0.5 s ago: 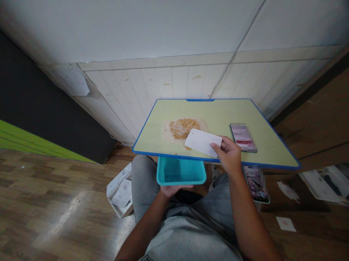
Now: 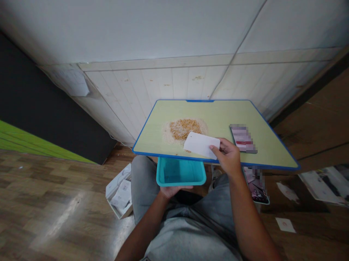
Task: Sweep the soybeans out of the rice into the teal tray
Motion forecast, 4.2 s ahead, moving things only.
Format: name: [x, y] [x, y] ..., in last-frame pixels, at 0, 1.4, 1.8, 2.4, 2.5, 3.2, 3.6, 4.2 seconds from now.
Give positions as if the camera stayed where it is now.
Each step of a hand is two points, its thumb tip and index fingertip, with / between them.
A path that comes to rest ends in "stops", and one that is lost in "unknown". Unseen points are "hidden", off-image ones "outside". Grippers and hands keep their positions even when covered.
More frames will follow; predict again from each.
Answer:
white plastic card: [202, 145] [190, 148] [192, 147] [198, 142] [198, 141] [197, 143] [203, 140] [206, 134]
right hand: [208, 146]/[210, 143] [198, 148]/[198, 145] [200, 148]/[199, 144] [205, 144]/[204, 141] [206, 143]/[205, 140] [205, 144]/[204, 141] [210, 142]/[209, 139] [213, 137]/[213, 135]

